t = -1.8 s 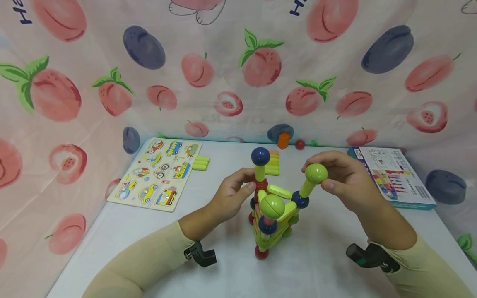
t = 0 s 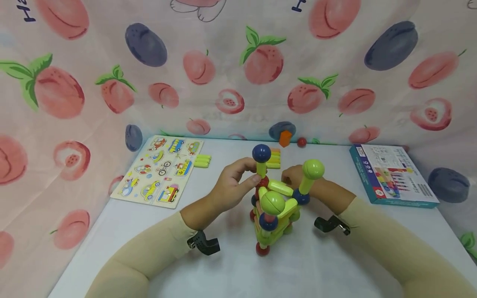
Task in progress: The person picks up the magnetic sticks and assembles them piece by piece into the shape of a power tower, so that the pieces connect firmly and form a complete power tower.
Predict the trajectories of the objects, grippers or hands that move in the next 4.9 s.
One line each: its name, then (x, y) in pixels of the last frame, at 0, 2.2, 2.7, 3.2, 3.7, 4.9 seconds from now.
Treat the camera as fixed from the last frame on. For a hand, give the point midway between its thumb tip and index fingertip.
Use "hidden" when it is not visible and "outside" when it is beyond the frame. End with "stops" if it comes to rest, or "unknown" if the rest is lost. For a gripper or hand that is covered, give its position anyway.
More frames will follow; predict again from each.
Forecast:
long green magnetic stick: (274, 166) (274, 166) (275, 167) (276, 167) hidden (287, 175)
left hand: (263, 172) (261, 215) (259, 168) (267, 168) stops
right hand: (283, 185) (270, 198) (273, 167) (280, 170) (283, 181) (296, 175)

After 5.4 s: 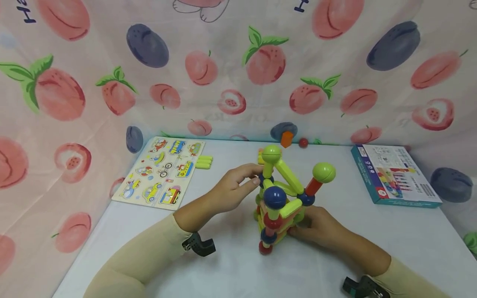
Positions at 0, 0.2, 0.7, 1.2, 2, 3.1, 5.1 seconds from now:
magnetic stick-and-ball tower: (282, 209) (279, 206) (284, 206) (285, 207) (285, 207) (285, 207) (273, 203)
long yellow magnetic stick: (269, 163) (269, 163) (269, 163) (288, 161) (311, 158) (272, 172) (272, 172)
left hand: (264, 177) (259, 185) (263, 203) (274, 160) (279, 163) (277, 170) (252, 179)
right hand: (287, 222) (282, 210) (276, 191) (279, 166) (305, 163) (294, 216) (279, 209)

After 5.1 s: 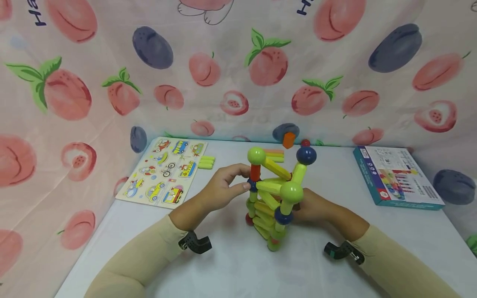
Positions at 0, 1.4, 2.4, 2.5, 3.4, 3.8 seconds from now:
short green magnetic stick: (206, 166) (244, 170) (285, 153) (283, 154) (278, 159) (260, 176)
left hand: (254, 179) (245, 171) (260, 157) (259, 154) (259, 165) (255, 156)
right hand: (281, 210) (285, 177) (289, 159) (288, 160) (282, 158) (303, 166)

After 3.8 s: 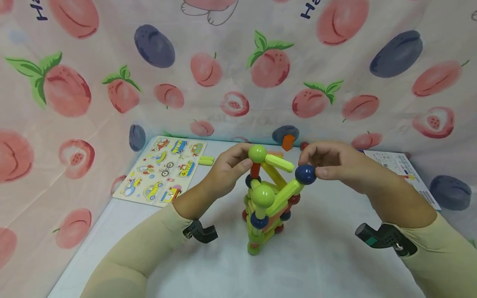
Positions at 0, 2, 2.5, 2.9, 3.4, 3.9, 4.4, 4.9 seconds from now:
short green magnetic stick: (206, 162) (206, 162) (206, 162) (206, 162) (207, 163) (226, 157) (277, 149) (279, 161)
left hand: (256, 157) (264, 223) (218, 166) (204, 168) (203, 163) (224, 158) (268, 150) (274, 161)

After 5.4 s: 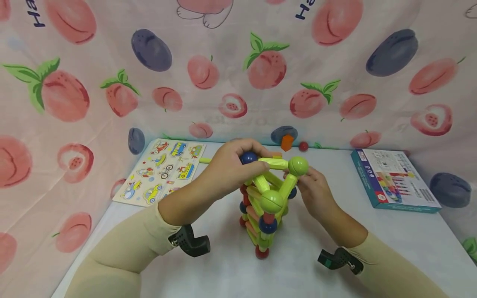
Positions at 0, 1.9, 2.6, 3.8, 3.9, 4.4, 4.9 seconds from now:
magnetic stick-and-ball tower: (268, 209) (277, 217) (275, 219) (286, 204) stops
short green magnetic stick: (274, 163) (305, 179) stops
short green magnetic stick: (205, 161) (205, 161) (205, 161) (205, 161) (208, 160) (212, 170) (260, 165)
left hand: (271, 162) (258, 249) (252, 230) (224, 177) (214, 164) (212, 173) (259, 165)

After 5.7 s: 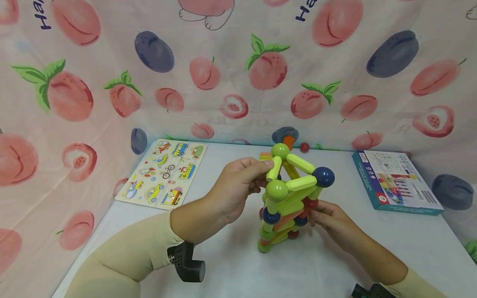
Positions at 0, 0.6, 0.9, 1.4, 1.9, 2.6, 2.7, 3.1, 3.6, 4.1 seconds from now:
magnetic stick-and-ball tower: (287, 204) (287, 204) (287, 203) (287, 203) (279, 202) stops
left hand: (271, 168) (273, 171) (273, 172) (274, 163) (265, 173) (260, 163) (260, 163) (266, 162) (273, 162) (271, 132)
right hand: (305, 207) (307, 199) (315, 183) (303, 200) (298, 187) (302, 182) (302, 181) (292, 203) (290, 205) (289, 206)

